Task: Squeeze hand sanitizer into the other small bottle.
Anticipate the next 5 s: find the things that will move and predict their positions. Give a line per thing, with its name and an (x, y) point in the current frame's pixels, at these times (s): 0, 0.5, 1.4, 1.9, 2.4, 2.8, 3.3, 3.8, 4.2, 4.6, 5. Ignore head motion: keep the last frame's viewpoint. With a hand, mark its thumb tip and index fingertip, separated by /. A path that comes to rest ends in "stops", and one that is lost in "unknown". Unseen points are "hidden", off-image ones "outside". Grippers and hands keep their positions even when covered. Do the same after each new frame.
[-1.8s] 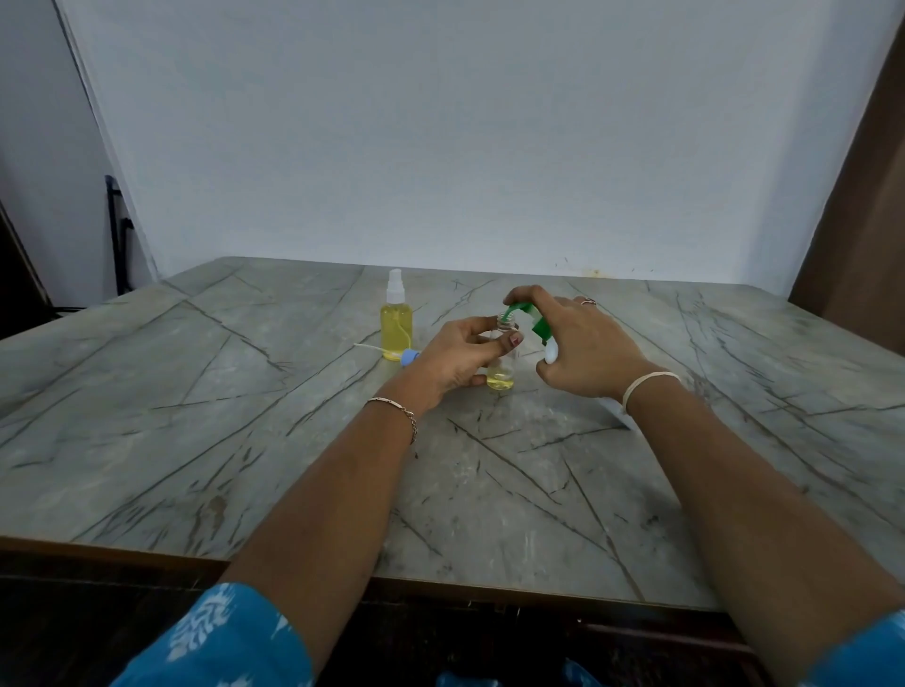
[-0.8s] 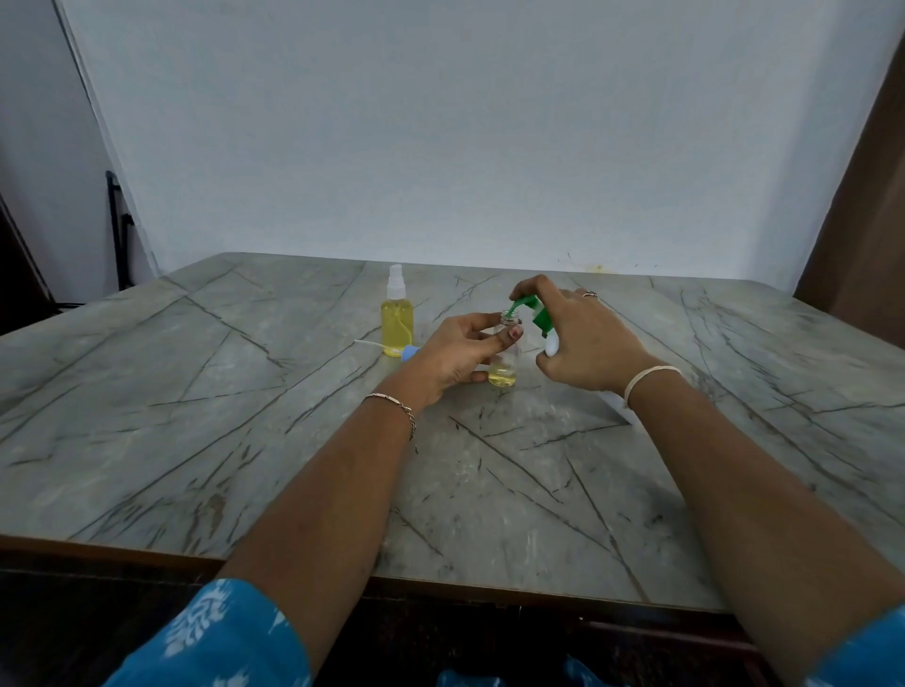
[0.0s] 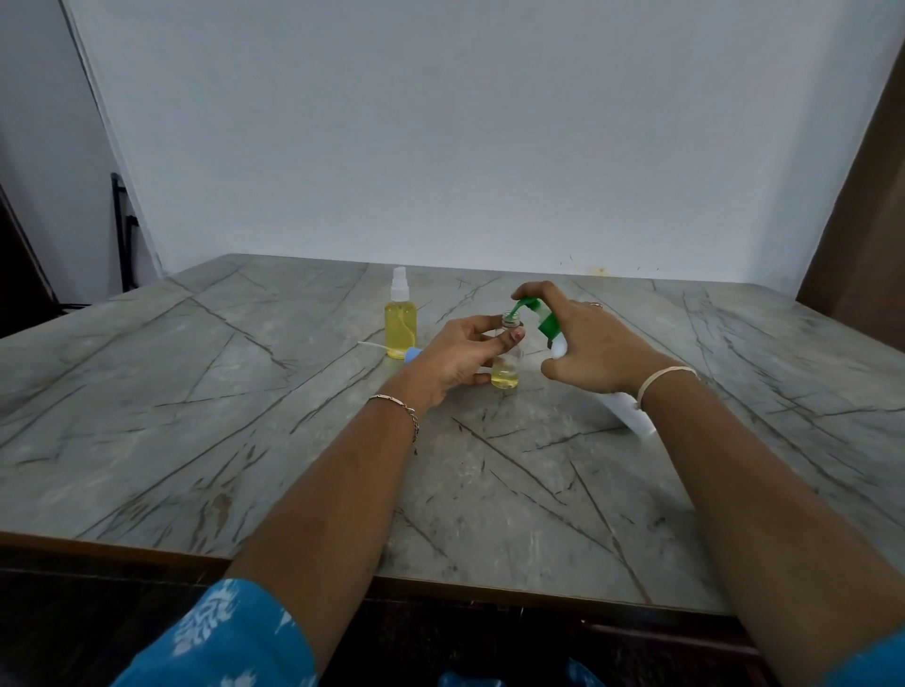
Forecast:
left hand: (524, 330)/(516, 322) (522, 330)/(514, 321) (523, 330)/(513, 319) (521, 330)/(509, 320) (521, 329)/(511, 321) (523, 330)/(512, 321) (522, 330)/(511, 321) (523, 330)/(512, 318) (525, 391)/(512, 330) (523, 386)/(513, 329) (529, 381)/(513, 328)

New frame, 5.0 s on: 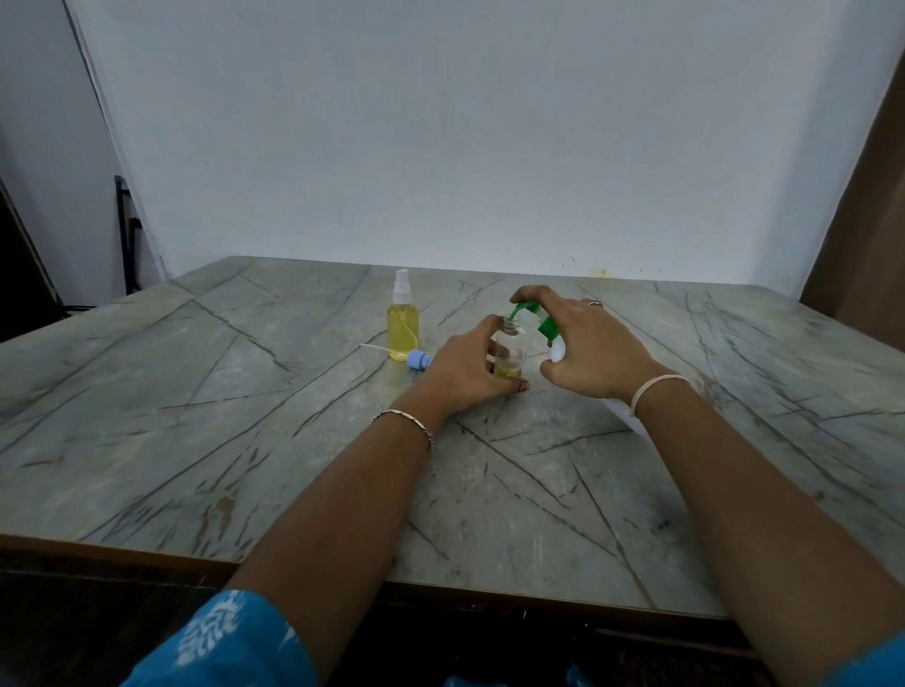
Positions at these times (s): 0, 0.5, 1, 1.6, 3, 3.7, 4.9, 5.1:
right hand: (542, 364)/(518, 297) (541, 361)/(520, 300) (543, 362)/(520, 302) (543, 363)/(507, 287) (542, 359)/(503, 282) (537, 359)/(508, 295) (541, 355)/(518, 303) (540, 356)/(518, 304)

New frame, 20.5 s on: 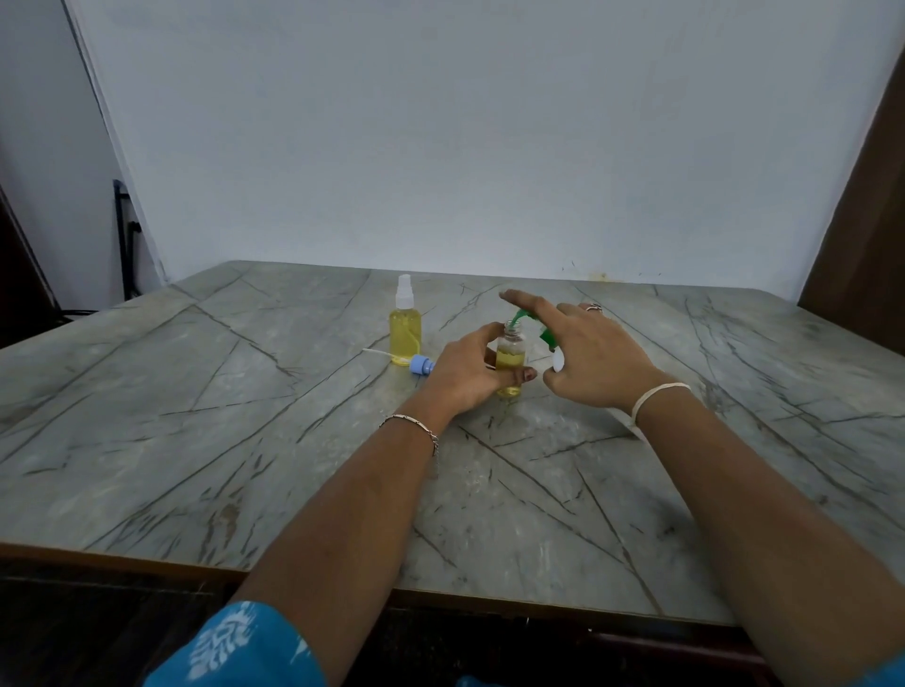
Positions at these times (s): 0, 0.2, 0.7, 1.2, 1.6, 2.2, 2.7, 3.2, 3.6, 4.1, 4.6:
right hand: (543, 369)/(507, 285) (541, 370)/(514, 298) (540, 366)/(523, 308) (536, 365)/(510, 303) stops

